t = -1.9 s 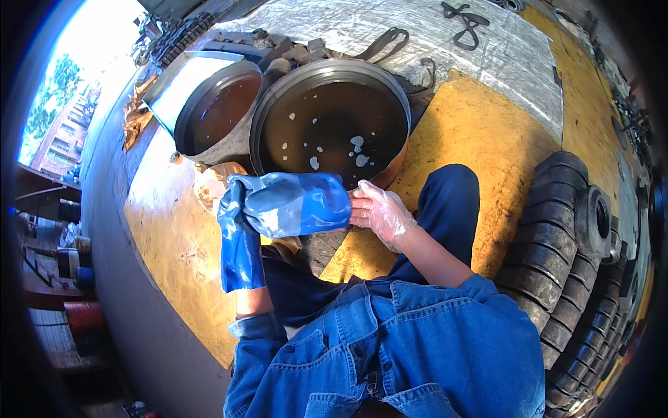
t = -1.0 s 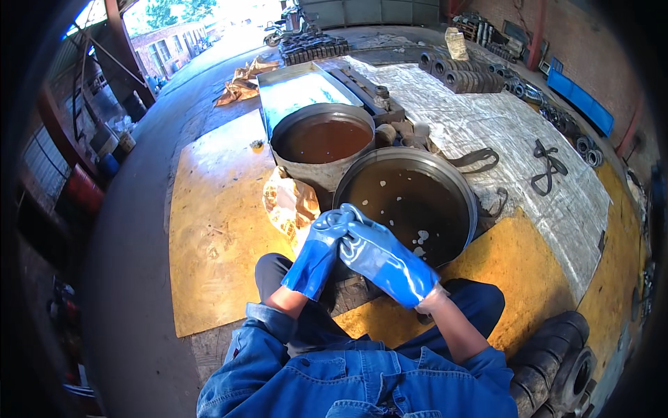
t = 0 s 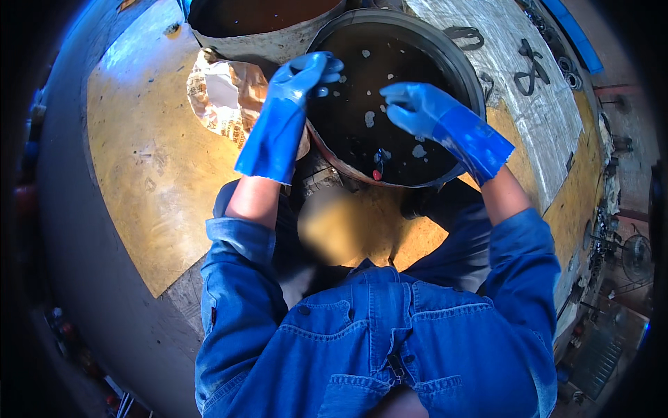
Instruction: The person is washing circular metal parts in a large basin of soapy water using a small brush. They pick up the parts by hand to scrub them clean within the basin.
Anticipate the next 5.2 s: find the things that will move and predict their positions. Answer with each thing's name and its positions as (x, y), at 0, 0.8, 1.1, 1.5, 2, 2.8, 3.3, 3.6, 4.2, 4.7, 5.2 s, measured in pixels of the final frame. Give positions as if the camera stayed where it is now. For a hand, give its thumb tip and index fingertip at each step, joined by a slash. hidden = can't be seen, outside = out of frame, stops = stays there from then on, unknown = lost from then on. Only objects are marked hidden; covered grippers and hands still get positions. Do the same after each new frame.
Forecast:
small brush with red-tipped black handle: (379, 165) (436, 127) (428, 118) (457, 107) (439, 110) (438, 123) (431, 121) (410, 124) (397, 135) (404, 127) (397, 134)
left hand: (322, 58)/(333, 60) (361, 152)/(359, 134) (361, 138)/(358, 116) (357, 142)/(359, 122) (347, 140)/(352, 130) (346, 90)/(342, 82) (335, 116)/(338, 109) (326, 128)/(328, 118) (328, 126)/(329, 119) (306, 119)/(309, 116) (339, 134)/(335, 127)
right hand: (387, 116)/(381, 97) (426, 123)/(425, 129) (425, 116)/(421, 114) (442, 108)/(439, 114) (428, 113)/(425, 121) (435, 126)/(428, 126) (423, 125)/(421, 132) (405, 133)/(402, 133) (398, 148)/(396, 145) (395, 137)/(393, 137) (396, 145)/(393, 145)

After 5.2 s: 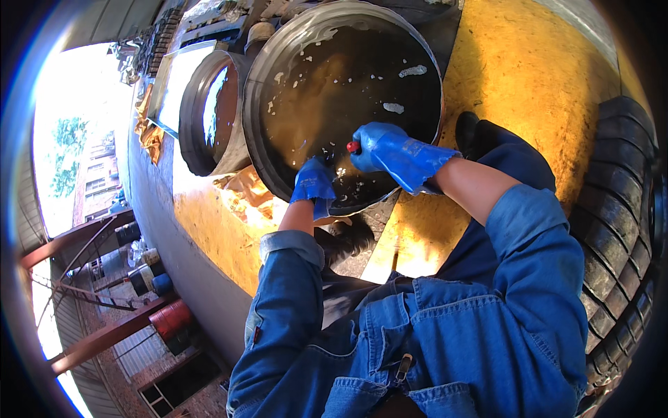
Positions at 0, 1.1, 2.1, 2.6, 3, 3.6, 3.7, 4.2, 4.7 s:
small brush with red-tipped black handle: (354, 147) (319, 144) (341, 183) (334, 168) (341, 149) (354, 136) (355, 135) (365, 154) (359, 167)
round perforated metal disc: hidden (312, 171) (330, 154) (322, 154) (325, 153) (335, 152) (334, 152) (356, 54) (384, 18)
left hand: (334, 168)/(331, 162) (317, 170)/(314, 159) (317, 156)/(327, 147) (314, 156)/(324, 145) (312, 151)/(322, 143) (328, 151)/(339, 146) (331, 153)/(342, 151) (348, 48)/(354, 52) (382, 27)/(385, 33)
right hand: (360, 158)/(364, 155) (312, 154)/(321, 158) (327, 182)/(327, 176) (327, 170)/(323, 165) (331, 151)/(329, 147) (343, 158)/(353, 159) (341, 159)/(356, 159) (368, 163)/(376, 161) (370, 175)/(370, 174)

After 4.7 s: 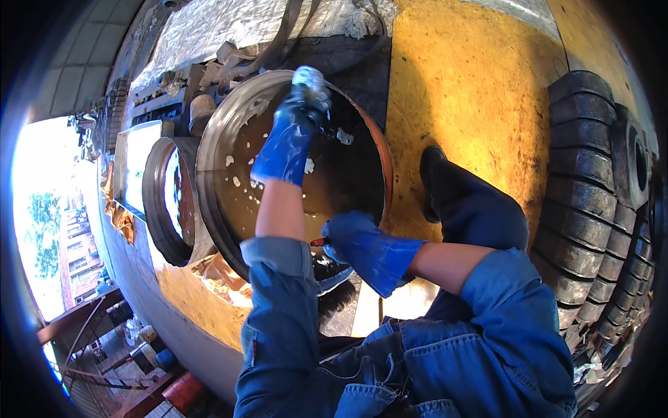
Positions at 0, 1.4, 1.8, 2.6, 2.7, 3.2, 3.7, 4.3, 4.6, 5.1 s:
small brush with red-tipped black handle: (319, 242) (299, 210) (325, 192) (324, 225) (314, 226) (268, 219) (275, 219) (293, 228) (304, 239) (287, 230)
round perforated metal disc: (308, 83) hidden hidden (292, 89) (263, 119) (271, 237) (275, 231) (286, 243) (286, 240) (287, 236)
left hand: (307, 95)/(312, 98) (285, 222)/(284, 206) (292, 185)/(290, 181) (277, 94)/(285, 101) (258, 120)/(268, 125) (263, 243)/(271, 240) (274, 238)/(277, 239) (271, 239)/(292, 233) (281, 233)/(296, 221) (261, 234)/(277, 216)
right hand: (332, 248)/(332, 246) (314, 216)/(308, 208) (335, 204)/(335, 197) (338, 232)/(335, 228) (331, 228)/(331, 225) (260, 222)/(265, 225) (273, 230)/(271, 223) (295, 236)/(302, 229) (305, 242)/(300, 235) (282, 244)/(277, 238)

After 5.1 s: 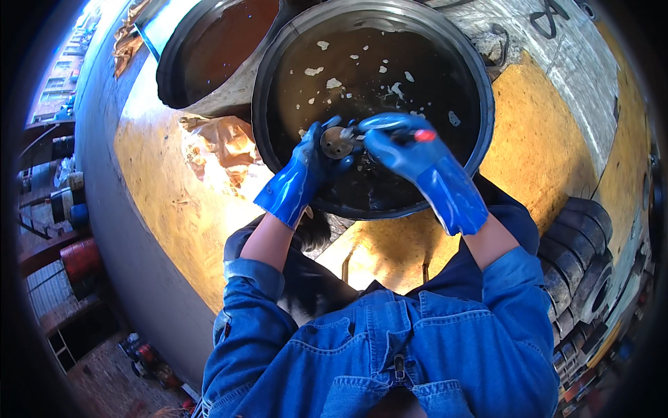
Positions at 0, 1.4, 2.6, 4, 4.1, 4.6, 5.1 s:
small brush with red-tipped black handle: (384, 134) (394, 188) (403, 177) (351, 171) (354, 172) (356, 173) (377, 175)
left hand: (314, 121)/(339, 118) (332, 134)/(338, 121) (214, 124)/(220, 117) (318, 145)/(320, 129) (320, 144)/(322, 132) (332, 149)/(334, 143) (326, 156)/(331, 148)
right hand: (368, 141)/(363, 133) (389, 182)/(385, 172) (396, 173)/(397, 167) (370, 178)/(369, 167) (373, 178)/(371, 168) (373, 181)/(375, 167) (384, 182)/(386, 169)

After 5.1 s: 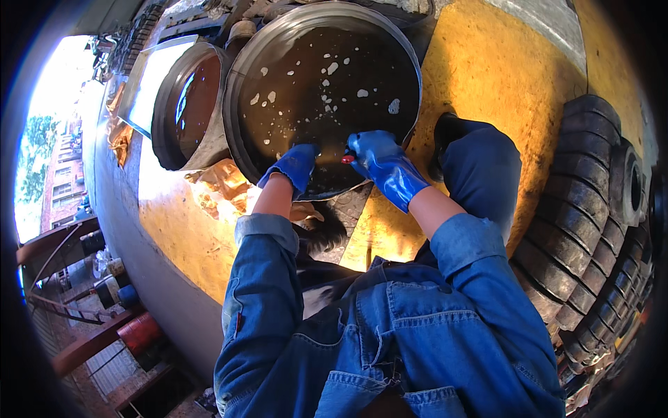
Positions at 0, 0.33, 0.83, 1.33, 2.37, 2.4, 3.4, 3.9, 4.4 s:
small brush with red-tipped black handle: (350, 158) (353, 156) (357, 123) (348, 111) (323, 159) (324, 155) (342, 111) (322, 126) (323, 123)
round perforated metal disc: hidden hidden (291, 145) (310, 145) (305, 144) (304, 145) (308, 151) stops
left hand: (312, 162)/(314, 154) (316, 150)/(318, 141) (292, 152)/(295, 138) (316, 153)/(318, 137) (296, 146)/(307, 136) (295, 145)/(307, 135) (295, 143)/(308, 138) (291, 134)/(314, 130) (284, 140)/(305, 130)
right hand: (357, 161)/(356, 150) (359, 159)/(357, 151) (349, 127)/(354, 128) (332, 120)/(337, 121) (313, 160)/(308, 155) (314, 156)/(310, 151) (337, 106)/(338, 108) (314, 119)/(317, 126) (312, 138)/(309, 137)

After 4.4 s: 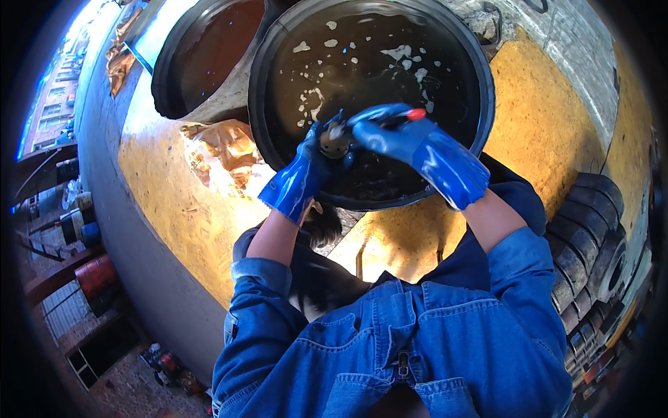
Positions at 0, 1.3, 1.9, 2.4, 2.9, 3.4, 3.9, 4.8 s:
small brush with red-tipped black handle: (376, 123) (368, 138) (372, 141) (355, 142) (361, 123) (366, 118) (368, 133) (372, 127)
left hand: (314, 121)/(340, 117) (314, 120)/(345, 125) (314, 118)/(346, 123) (312, 120)/(347, 122) (306, 121)/(338, 124) (298, 123)/(336, 122) stops
right hand: (359, 136)/(353, 132) (350, 149)/(343, 141) (357, 154)/(351, 149) (344, 140)/(340, 137) (347, 128)/(348, 131) (353, 126)/(349, 118) (356, 147)/(349, 137) (355, 132)/(362, 134)

